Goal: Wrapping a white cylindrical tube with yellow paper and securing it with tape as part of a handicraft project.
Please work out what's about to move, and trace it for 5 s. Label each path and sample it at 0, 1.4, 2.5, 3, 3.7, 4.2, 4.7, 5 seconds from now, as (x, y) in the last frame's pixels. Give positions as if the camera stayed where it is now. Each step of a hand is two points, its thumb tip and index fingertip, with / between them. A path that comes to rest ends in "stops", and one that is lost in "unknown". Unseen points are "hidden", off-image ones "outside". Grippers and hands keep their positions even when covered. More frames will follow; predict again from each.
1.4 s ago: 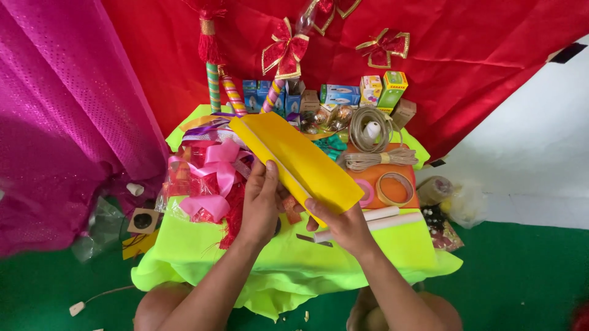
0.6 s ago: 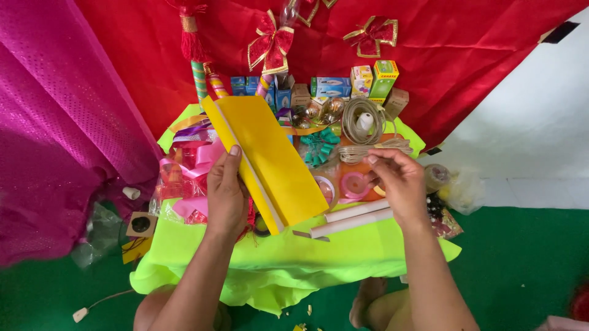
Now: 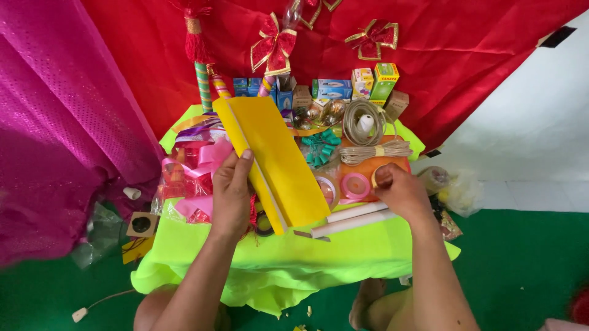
yellow paper around a white tube: (271, 164) (293, 202) (291, 200) (294, 189) (292, 189) (291, 189) stops
cream masking tape roll: (387, 179) (314, 175) (311, 175) (321, 183) (320, 183) (318, 185) (313, 184) (312, 187)
left hand: (245, 154)/(257, 149) (306, 193)/(311, 182) (303, 192)/(306, 184) (307, 205)/(312, 197) (308, 207)/(313, 198) (308, 206)/(312, 198) (304, 202)/(308, 191) (302, 203)/(309, 191)
right hand: (373, 192)/(379, 180) (317, 206)/(321, 174) (315, 203)/(320, 163) (320, 189)/(324, 177) (319, 188)/(323, 180) (323, 182)/(321, 178) (318, 188)/(316, 185) (317, 188)/(317, 190)

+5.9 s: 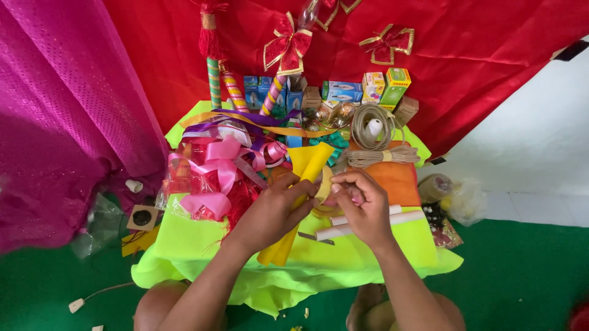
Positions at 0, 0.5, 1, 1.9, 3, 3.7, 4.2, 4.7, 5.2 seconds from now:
yellow paper around a white tube: (295, 202) (292, 216) (289, 223) (288, 213) (289, 208) (295, 206) (296, 211) (297, 199) (297, 200)
cream masking tape roll: (323, 186) (318, 195) (317, 199) (317, 194) (319, 192) (327, 192) (327, 197) (329, 181) (324, 178)
left hand: (311, 204)/(318, 194) (308, 206)/(313, 204) (305, 212)/(309, 211) (308, 212)/(314, 202) (307, 210)/(313, 200) (308, 214)/(317, 205) (309, 217)/(317, 209) (310, 200)/(316, 190) (314, 202)/(316, 191)
right hand: (332, 189)/(329, 186) (329, 194)/(328, 186) (327, 194)/(326, 191) (325, 197)/(329, 196) (326, 188)/(326, 190) (337, 183)/(338, 184) (342, 181)/(343, 175) (335, 186)/(342, 169) (326, 195)/(329, 169)

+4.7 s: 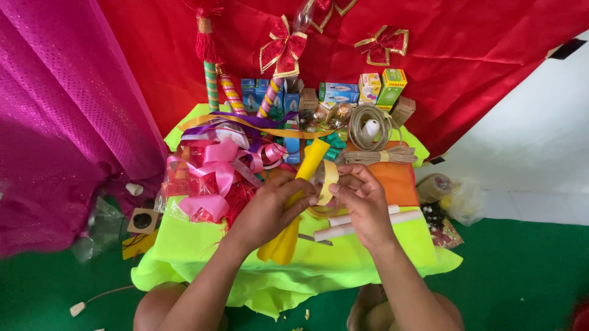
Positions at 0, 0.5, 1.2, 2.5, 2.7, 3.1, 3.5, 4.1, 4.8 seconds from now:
cream masking tape roll: (326, 182) (321, 180) (317, 177) (319, 187) (322, 188) (320, 188) (319, 191) (321, 181) (322, 203)
right hand: (332, 187)/(339, 170) (323, 196)/(326, 170) (316, 202)/(321, 192) (322, 193)/(330, 185) (322, 194)/(334, 185) (321, 198)/(333, 188) (326, 194)/(334, 184) (326, 195)/(333, 179) (326, 211)/(321, 201)

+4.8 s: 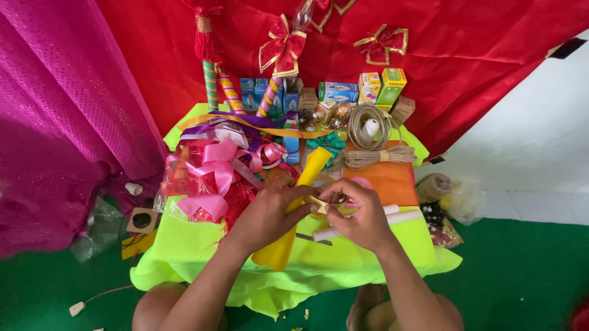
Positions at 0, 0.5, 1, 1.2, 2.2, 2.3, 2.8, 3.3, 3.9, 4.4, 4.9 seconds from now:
yellow paper around a white tube: (292, 208) (288, 203) (278, 192) (279, 192) (277, 194) (278, 193) (278, 193) (280, 194) (280, 197) (277, 192) (286, 200)
cream masking tape roll: (321, 202) (322, 191) (308, 168) (309, 169) (308, 169) (309, 169) (309, 169) (311, 169) (301, 161) (292, 154) (307, 163)
thin metal cutter blade: (312, 238) (312, 238) (312, 238) (312, 238) (312, 238) (312, 238) (312, 238) (312, 238) hidden hidden (316, 198)
white cylindrical tube: (367, 224) (367, 224) (367, 224) (367, 224) (378, 221) (379, 220) (387, 220) (392, 221) stops
white cylindrical tube: (364, 215) (364, 215) (364, 215) (364, 215) (361, 213) (362, 213) (371, 211) (380, 212) stops
left hand: (311, 207)/(316, 195) (307, 205)/(311, 193) (293, 187)/(295, 177) (293, 189)/(296, 178) (293, 190)/(295, 178) (293, 190)/(295, 178) (295, 189)/(296, 178) (295, 190)/(298, 178) (286, 175)/(288, 171) (280, 170)/(282, 169) (293, 179)/(293, 175)
right hand: (325, 210)/(321, 200) (322, 204)/(322, 196) (323, 241)/(324, 237) (317, 243)/(317, 237) (346, 233)/(343, 212) (348, 231)/(346, 210) (354, 226)/(353, 206) (319, 237)/(322, 237) (319, 246)/(324, 243) (343, 213)/(343, 205) (322, 212)/(324, 199)

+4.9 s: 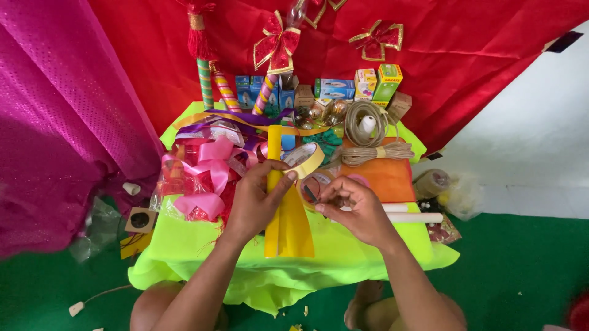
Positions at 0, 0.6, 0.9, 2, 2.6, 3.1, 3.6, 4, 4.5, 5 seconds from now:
yellow paper around a white tube: (283, 199) (286, 202) (286, 203) (293, 207) (296, 208) (295, 204) (275, 193) (274, 194) (279, 197) (279, 197)
cream masking tape roll: (304, 161) (308, 166) (310, 168) (316, 172) (319, 171) (311, 161) (285, 150) (287, 151) (291, 155) (292, 156)
thin metal cutter blade: (312, 196) (309, 195) (312, 193) hidden (313, 175) (318, 178) (315, 217) (326, 222) (319, 239) (319, 237)
left hand: (290, 177)/(290, 173) (294, 182)/(294, 175) (296, 184)/(296, 177) (303, 188)/(304, 183) (304, 187)/(304, 185) (296, 178)/(298, 178) (274, 168)/(277, 167) (275, 169)/(277, 169) (279, 173)/(281, 172) (281, 172)/(282, 172)
right hand: (320, 210)/(321, 197) (316, 208)/(320, 196) (318, 205)/(322, 194) (319, 195)/(329, 187) (318, 192)/(334, 188) (320, 192)/(336, 189) (328, 225)/(331, 217) (340, 231)/(341, 221) (333, 249)/(332, 237) (330, 244)/(326, 234)

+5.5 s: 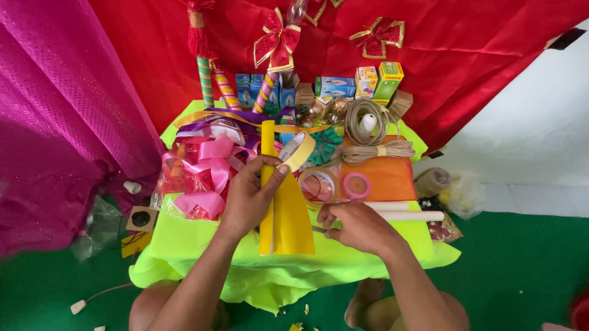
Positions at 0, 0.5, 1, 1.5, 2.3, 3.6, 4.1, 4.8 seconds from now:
yellow paper around a white tube: (282, 193) (291, 211) (287, 206) (286, 204) (289, 204) (303, 239) (300, 243) (310, 246)
cream masking tape roll: (295, 153) (322, 175) (341, 178) (376, 169) (359, 187) hidden hidden hidden
left hand: (283, 169)/(284, 168) (301, 190)/(302, 185) (297, 183)/(301, 176) (294, 179)/(299, 173) (299, 185)/(302, 177) (317, 219)/(329, 213) (316, 226)/(327, 189) (316, 222)/(329, 200)
right hand: (329, 235)/(324, 226) (339, 183)/(349, 155) (354, 176)/(358, 164) (388, 161)/(395, 165) (348, 174)/(348, 168) (348, 175)/(358, 154) (349, 183)/(360, 159) (350, 183)/(361, 161)

